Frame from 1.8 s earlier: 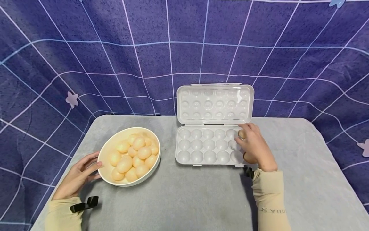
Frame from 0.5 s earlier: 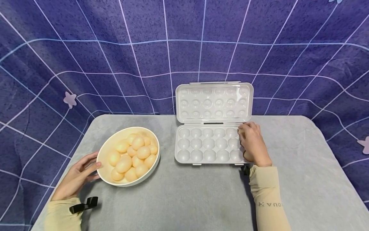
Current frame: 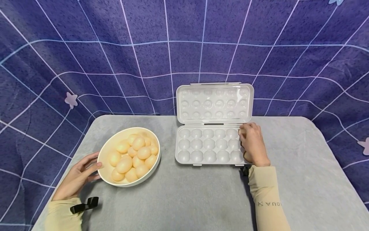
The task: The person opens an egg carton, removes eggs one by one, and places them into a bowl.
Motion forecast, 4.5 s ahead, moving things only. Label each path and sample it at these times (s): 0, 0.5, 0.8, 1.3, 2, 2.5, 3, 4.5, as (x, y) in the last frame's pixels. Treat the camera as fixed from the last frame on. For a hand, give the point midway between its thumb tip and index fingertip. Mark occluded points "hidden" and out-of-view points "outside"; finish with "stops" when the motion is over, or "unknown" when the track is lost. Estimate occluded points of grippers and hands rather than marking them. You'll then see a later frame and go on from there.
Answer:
pale orange egg: (242, 132) (242, 132) (243, 132) (243, 127) (220, 125) (202, 126) (182, 131) (147, 156)
right hand: (237, 131) (238, 130) (239, 131) (237, 125) (214, 124) (196, 125) (176, 131) (139, 157)

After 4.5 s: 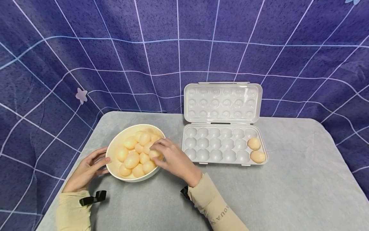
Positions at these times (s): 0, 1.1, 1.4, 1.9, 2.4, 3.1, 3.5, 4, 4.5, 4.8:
right hand: (147, 154) (146, 151) (149, 149) (159, 148) (183, 143) (209, 140) (222, 137) (243, 136) (250, 140) (249, 140)

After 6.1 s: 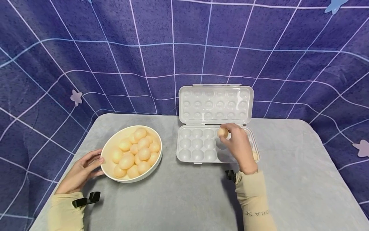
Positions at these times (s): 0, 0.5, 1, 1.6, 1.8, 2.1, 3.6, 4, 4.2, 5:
pale orange egg: (223, 133) (201, 130) (187, 130) (169, 135) (161, 137) (154, 138) (149, 139) stops
right hand: (217, 131) (196, 129) (182, 130) (162, 134) (156, 136) (147, 137) (145, 139) (155, 139) (164, 140) (195, 142)

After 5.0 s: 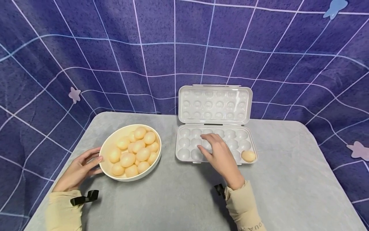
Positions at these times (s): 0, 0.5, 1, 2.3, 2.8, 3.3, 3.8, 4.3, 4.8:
pale orange egg: (248, 156) (248, 156) hidden (247, 153) (240, 148) (220, 140) (196, 140) (176, 142) (157, 145)
right hand: (195, 141) (212, 142) (227, 145) (242, 150) (235, 145) (214, 139) (190, 140) (169, 143) (150, 145)

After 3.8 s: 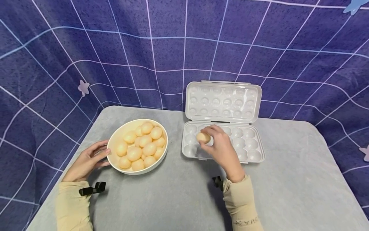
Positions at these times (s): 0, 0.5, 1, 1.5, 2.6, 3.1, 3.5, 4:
pale orange egg: (204, 137) (183, 138) (163, 141) (158, 141) (155, 143) (156, 143) stops
right hand: (197, 137) (177, 139) (158, 140) (151, 140) (148, 142) (149, 142) (152, 142) unknown

